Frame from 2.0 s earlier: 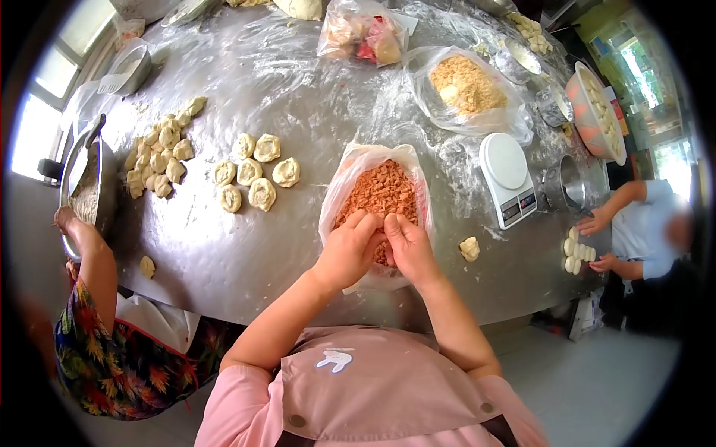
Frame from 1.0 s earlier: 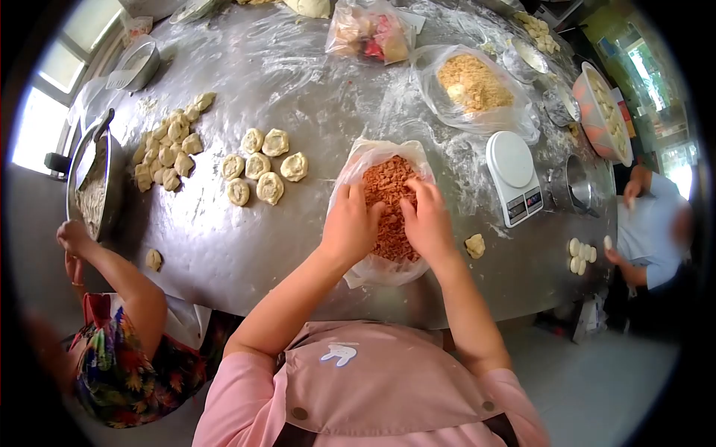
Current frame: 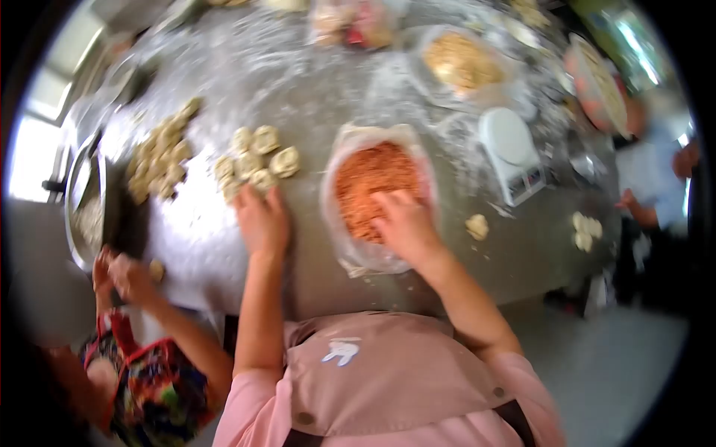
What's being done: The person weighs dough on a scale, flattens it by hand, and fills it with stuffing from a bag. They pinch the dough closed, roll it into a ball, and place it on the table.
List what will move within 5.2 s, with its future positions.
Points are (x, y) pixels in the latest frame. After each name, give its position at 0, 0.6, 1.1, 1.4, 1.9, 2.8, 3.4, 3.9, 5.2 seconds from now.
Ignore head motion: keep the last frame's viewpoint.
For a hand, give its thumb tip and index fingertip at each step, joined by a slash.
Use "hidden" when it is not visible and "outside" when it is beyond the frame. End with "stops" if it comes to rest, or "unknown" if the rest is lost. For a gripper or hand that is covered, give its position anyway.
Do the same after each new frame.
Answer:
white digital kitchen scale: (511, 154) (510, 155) (498, 143) (498, 135) stops
plastic bag of yellow stuffing: (463, 66) (463, 66) (463, 66) (463, 66) (463, 66) (467, 62) (487, 69) (475, 50) outside
round dough piece: (262, 182) (281, 217) (299, 219) (311, 231) (288, 229) (290, 213) (291, 214) (291, 215) hidden
left hand: (272, 189)/(253, 188) (281, 209)/(283, 200) (302, 210)/(306, 202) (314, 225)/(317, 216) (294, 224)/(291, 214) (295, 211)/(289, 199) stops
right hand: (376, 224)/(377, 196) (528, 159)/(542, 164) (508, 156)/(519, 171) (506, 148)/(512, 161) (512, 158)/(524, 167) (422, 60)/(422, 57) (532, 94)/(532, 98) (505, 13)/(500, 17) outside

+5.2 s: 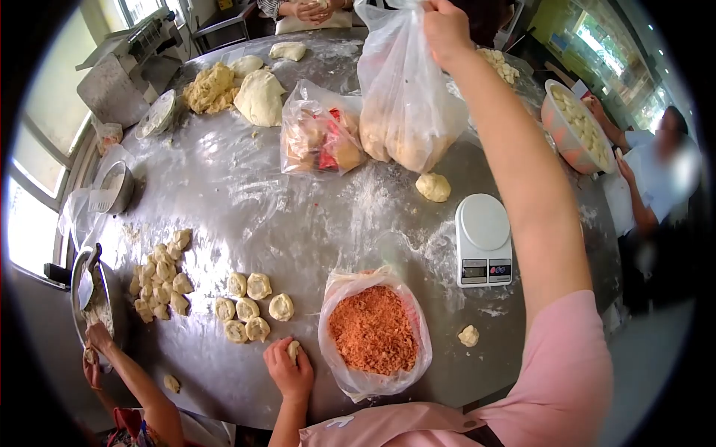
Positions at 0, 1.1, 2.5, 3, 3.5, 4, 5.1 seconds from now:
plastic bag of yellow stuffing: (407, 106) (410, 146) stops
round dough piece: hidden (294, 351) (294, 351) (285, 361) (356, 381) (352, 383) (370, 380)
yellow dough lump: (433, 187) (422, 193) (454, 113) stops
right hand: (421, 10)/(426, 11) (421, 201)/(429, 187) (484, 180)/(480, 181) (417, 357)/(416, 336) (372, 380)/(372, 375) (384, 381)/(383, 365) (380, 386)/(373, 375)

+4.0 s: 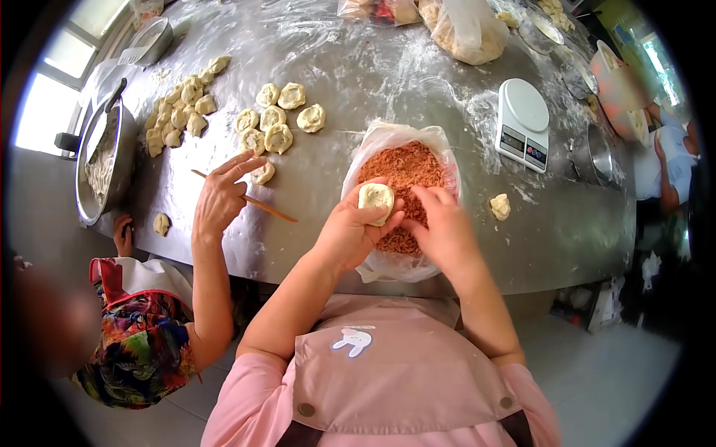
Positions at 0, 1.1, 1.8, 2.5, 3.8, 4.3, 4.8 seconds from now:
round dough piece: (376, 202) (400, 201) (388, 196) (398, 202) (415, 209) (378, 202) (386, 213)
left hand: (384, 204)/(388, 181) (387, 182)/(405, 174) (386, 180)/(396, 172) (409, 200)/(418, 185) (403, 210)/(423, 181) (328, 160)/(369, 160) (383, 196)/(408, 182)
right hand: (412, 215)/(414, 192) (412, 204)/(408, 181) (421, 201)/(431, 175) (404, 199)/(403, 189) (431, 161)/(437, 132) (387, 209)/(382, 179) (410, 199)/(378, 205)

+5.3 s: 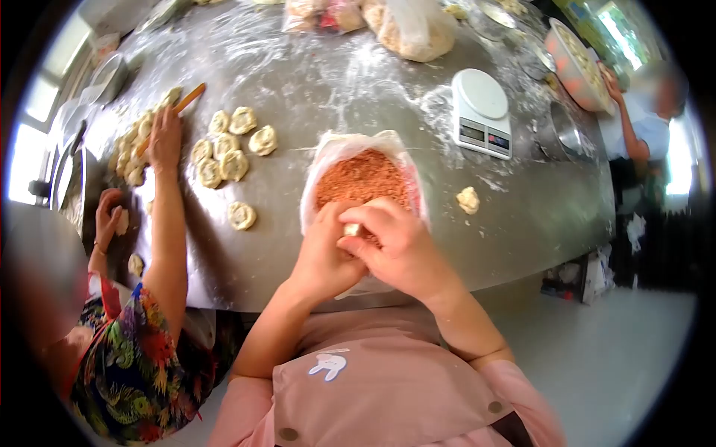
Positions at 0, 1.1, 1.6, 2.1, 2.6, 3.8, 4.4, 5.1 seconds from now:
round dough piece: (354, 229) (343, 216) (351, 209) (485, 89) (485, 89) (525, 141) (541, 183) (541, 185)
left hand: (366, 244)/(363, 215) (287, 179)/(330, 209) (325, 185)/(355, 156) (284, 197)/(283, 176) (281, 203)/(286, 179) (290, 196)/(292, 185) (303, 196)/(300, 187) (302, 195)/(301, 189)
right hand: (348, 242)/(350, 221) (395, 219)/(404, 182) (367, 195)/(362, 172) (503, 84)/(512, 81) (524, 84)/(515, 91) (537, 127)/(520, 134) (538, 175)/(547, 183) (534, 164)/(551, 165)

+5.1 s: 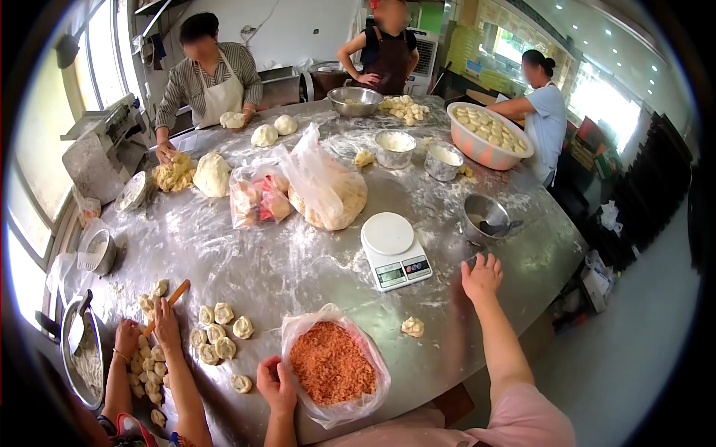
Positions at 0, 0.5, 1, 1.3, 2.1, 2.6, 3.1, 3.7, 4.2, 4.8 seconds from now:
white digital kitchen scale: (395, 250) (393, 250) (390, 246) (385, 244) (371, 249) (366, 251) stops
round dough piece: (241, 383) (241, 383) (241, 383) (241, 383) (241, 383) (241, 383) (241, 383) (251, 381) (287, 382) (309, 369)
left hand: (280, 364)/(278, 360) (282, 364)/(278, 359) (283, 363)/(279, 359) (283, 363)/(279, 360) (282, 364)/(279, 360) (283, 364)/(281, 361) (256, 382)/(250, 376) (256, 381)/(246, 378) (278, 375)/(288, 366) (300, 360)/(314, 352)
right hand: (464, 266)/(480, 257) (386, 299)/(414, 259) (374, 289)/(407, 253) (373, 284)/(400, 249) (360, 290)/(386, 254) (356, 293)/(381, 256) (394, 296)/(409, 269) (370, 358)/(371, 343) (325, 374)/(325, 364) (314, 375)/(305, 356)

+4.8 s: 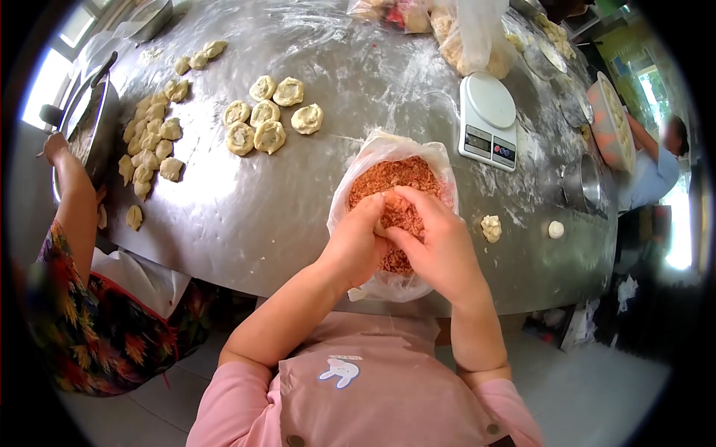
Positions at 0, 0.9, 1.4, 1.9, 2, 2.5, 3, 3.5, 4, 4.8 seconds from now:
round dough piece: (388, 212) (400, 222) (413, 228) (427, 217) (437, 212) (416, 226) (430, 223) (427, 239) (417, 235) (401, 228)
left hand: (380, 194)/(399, 192) (401, 204)/(416, 200) (414, 216)/(429, 200) (403, 194)/(405, 176) (395, 189)/(401, 176) (404, 207)/(427, 199) (421, 228)/(430, 201) (363, 234)/(382, 166) (393, 191)/(421, 188) (337, 192)/(382, 191)
right hand: (396, 225)/(401, 192) (380, 253)/(415, 191) (429, 218)/(413, 206) (453, 201)/(437, 188) (463, 200)/(445, 185) (431, 217)/(415, 197) (463, 201)/(438, 177) (428, 208)/(415, 214) (447, 196)/(439, 149) (425, 225)/(381, 216)

